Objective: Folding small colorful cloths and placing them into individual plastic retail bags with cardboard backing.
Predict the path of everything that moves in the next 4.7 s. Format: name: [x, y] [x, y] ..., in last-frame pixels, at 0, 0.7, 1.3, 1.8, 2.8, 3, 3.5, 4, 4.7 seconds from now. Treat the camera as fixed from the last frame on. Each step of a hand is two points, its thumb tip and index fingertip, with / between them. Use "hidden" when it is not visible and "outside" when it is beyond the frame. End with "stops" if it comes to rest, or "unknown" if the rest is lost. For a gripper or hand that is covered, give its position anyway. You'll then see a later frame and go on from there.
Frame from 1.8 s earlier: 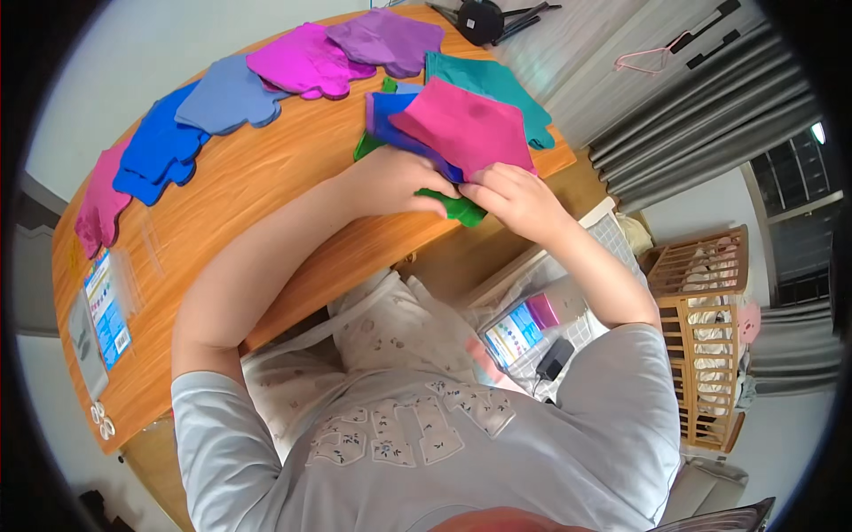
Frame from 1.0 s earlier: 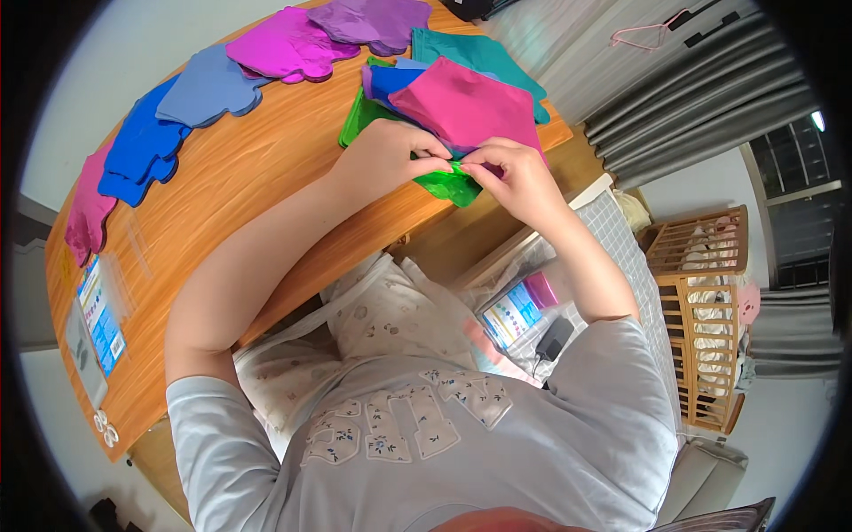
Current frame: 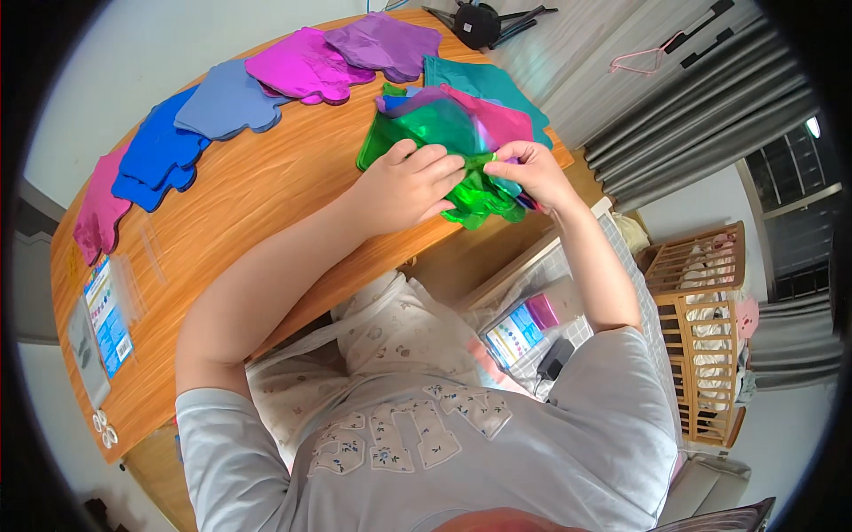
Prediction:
stack of multicolored foil balloon sheets (pink and green outer layers): [463, 126] [504, 92] [481, 53] [292, 258] [251, 336] [235, 252] [258, 259] [259, 260] [260, 266]
left hand: [445, 206]/[461, 167] [453, 181]/[419, 178] [352, 66]/[406, 105] [226, 260]/[223, 223] [162, 338]/[197, 324] [109, 400]/[181, 366] [201, 315]/[178, 300] [210, 323]/[178, 240] [199, 314]/[186, 275]
right hand: [483, 172]/[488, 167] [573, 83]/[577, 88] [516, 160]/[509, 146] [365, 321]/[352, 322] [379, 300]/[354, 287] [330, 200]/[314, 155] [329, 200]/[318, 130] [366, 237]/[329, 173] [361, 233]/[326, 189]

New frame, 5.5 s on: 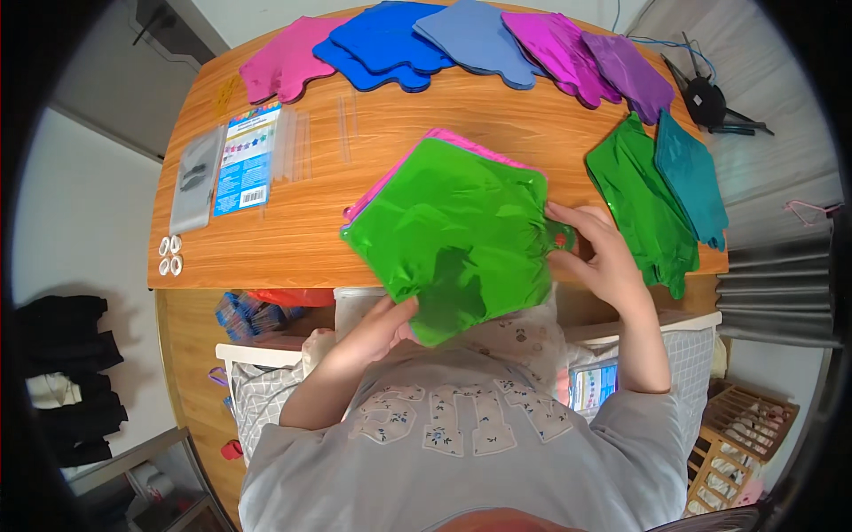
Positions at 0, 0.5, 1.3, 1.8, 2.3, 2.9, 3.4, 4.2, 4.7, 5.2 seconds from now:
stack of multicolored foil balloon sheets (pink and green outer layers): [455, 235] [442, 271] [455, 239] [450, 227] [449, 225] [450, 224] [449, 225] [449, 225] [447, 206] [447, 203]
left hand: [414, 299]/[438, 289] [398, 333]/[412, 332] [366, 291]/[351, 290] [349, 234]/[350, 202] [344, 227]/[346, 208] [342, 226]/[345, 211] [338, 223]/[344, 206] [405, 306]/[418, 283] [400, 268]/[408, 251] [401, 247]/[405, 215]
right hand: [559, 258]/[553, 208] [550, 349]/[568, 299] [564, 277]/[561, 230] [561, 252]/[549, 205] [561, 259]/[552, 191] [561, 256]/[553, 191] [559, 256]/[552, 190] [531, 264]/[519, 256] [526, 262]/[514, 239] [521, 241]/[510, 219]

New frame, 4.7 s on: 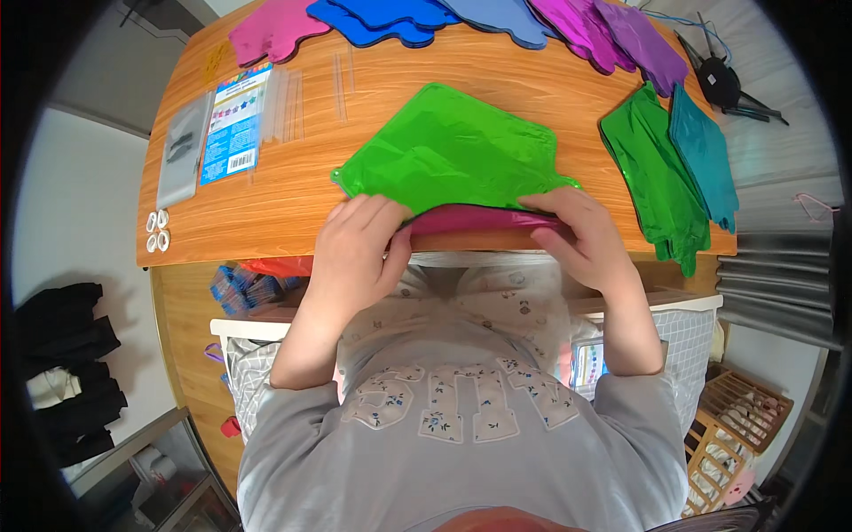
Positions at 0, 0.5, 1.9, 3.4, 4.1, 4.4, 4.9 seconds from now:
stack of multicolored foil balloon sheets (pink and green outer layers): [453, 166] [452, 164] [451, 185] [452, 187] [450, 188] [450, 186] [449, 169]
left hand: [400, 234]/[409, 215] [401, 211]/[405, 176] [341, 217]/[338, 156] [334, 194]/[337, 175] [370, 291]/[362, 216] [398, 278]/[417, 257] [412, 222]/[405, 217]
right hand: [538, 230]/[525, 204] [532, 207]/[520, 183] [543, 271]/[532, 233] [573, 217]/[564, 170] [580, 224]/[567, 192] [536, 229]/[519, 222] [530, 229]/[509, 198]

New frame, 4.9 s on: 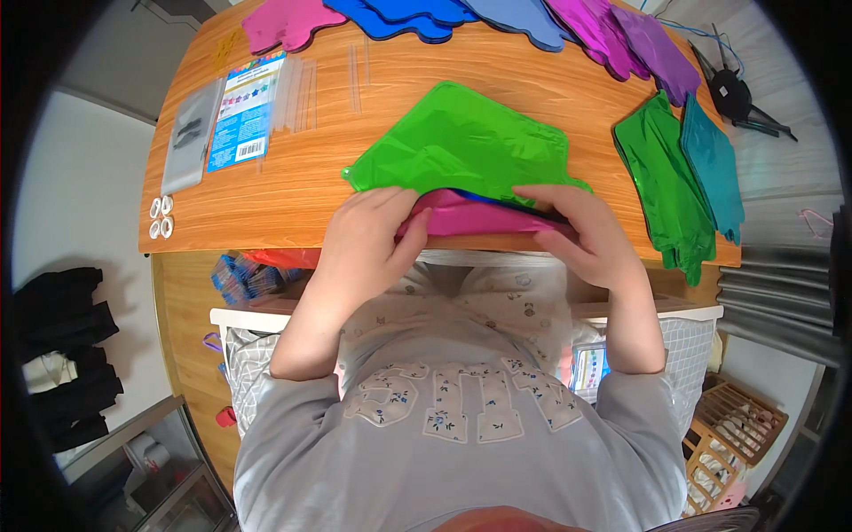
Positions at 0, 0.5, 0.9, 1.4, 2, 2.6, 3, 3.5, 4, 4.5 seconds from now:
left hand: [423, 218]/[416, 213] [424, 185]/[415, 165] [480, 286]/[483, 221] [478, 277]/[478, 221] [475, 270]/[480, 221] [484, 276]/[482, 222] [491, 279]/[483, 221] [492, 278]/[485, 224] [491, 276]/[483, 225] [485, 276]/[480, 226]
right hand: [541, 231]/[523, 199] [531, 203]/[519, 179] [530, 205]/[518, 180] [516, 233]/[510, 192] [570, 254]/[562, 213] [464, 97]/[463, 68] [434, 92]/[450, 112] [461, 114]/[459, 110] [460, 106]/[451, 97] [448, 91]/[448, 91]

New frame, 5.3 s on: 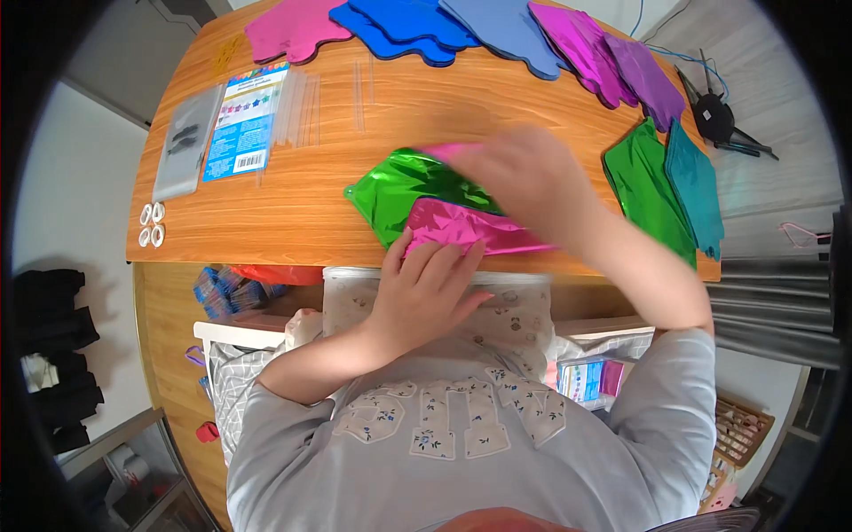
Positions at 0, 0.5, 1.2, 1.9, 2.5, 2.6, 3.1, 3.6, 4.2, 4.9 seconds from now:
stack of multicolored foil balloon sheets (pink and green outer layers): [455, 199] [459, 206] [460, 211] [458, 215] [466, 212] [471, 209] [475, 208] [476, 207] [479, 208] [468, 209]
left hand: [482, 296]/[480, 248] [486, 321]/[476, 252] [455, 300]/[448, 275] [447, 292]/[438, 285] [446, 231]/[460, 187] [447, 226]/[463, 169] [437, 233]/[453, 171] [439, 233]/[448, 172] [437, 232]/[440, 171] [440, 247]/[422, 174]
right hand: [484, 183]/[463, 160] [472, 247]/[457, 228] [470, 250]/[460, 234] [480, 250]/[460, 230] [484, 248]/[464, 229] [483, 247]/[464, 231] [481, 249]/[463, 228] [477, 212]/[478, 179] [550, 202]/[546, 170] [470, 280]/[475, 244]

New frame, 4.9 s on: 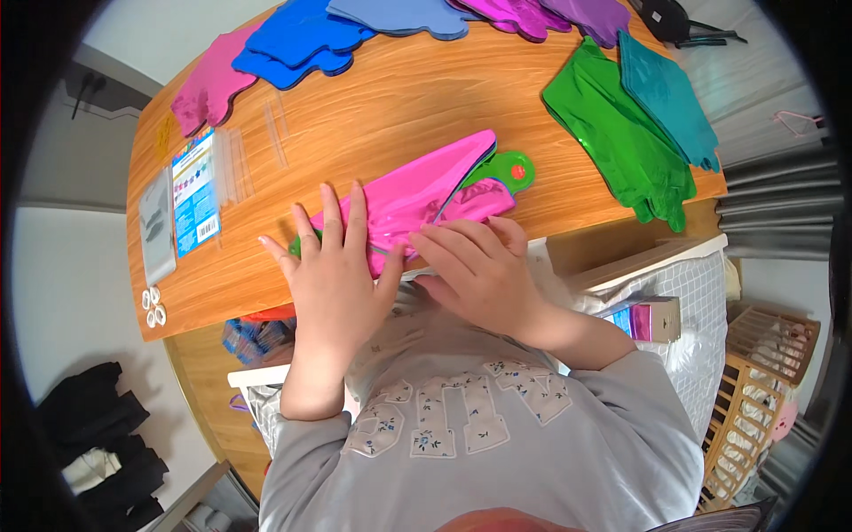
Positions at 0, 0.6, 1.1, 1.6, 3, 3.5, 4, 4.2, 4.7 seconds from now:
stack of multicolored foil balloon sheets (pink and green outer layers): [406, 206] [433, 266] [433, 283] [437, 296] [429, 246] [412, 275] [391, 262] [393, 261] [419, 274]
left hand: [394, 251]/[350, 188] [371, 296]/[402, 261] [395, 319]/[405, 287] [398, 314]/[401, 290] [394, 306]/[377, 296] [382, 293]/[408, 274] [340, 280]/[379, 252] [338, 279]/[377, 249] [378, 286]/[415, 263]
right hand: [433, 275]/[420, 240] [481, 294]/[465, 284] [476, 307]/[463, 300] [474, 312]/[466, 302] [467, 284]/[458, 281] [457, 304]/[453, 301] [459, 311]/[465, 288] [463, 304]/[477, 269] [460, 241]/[458, 242]

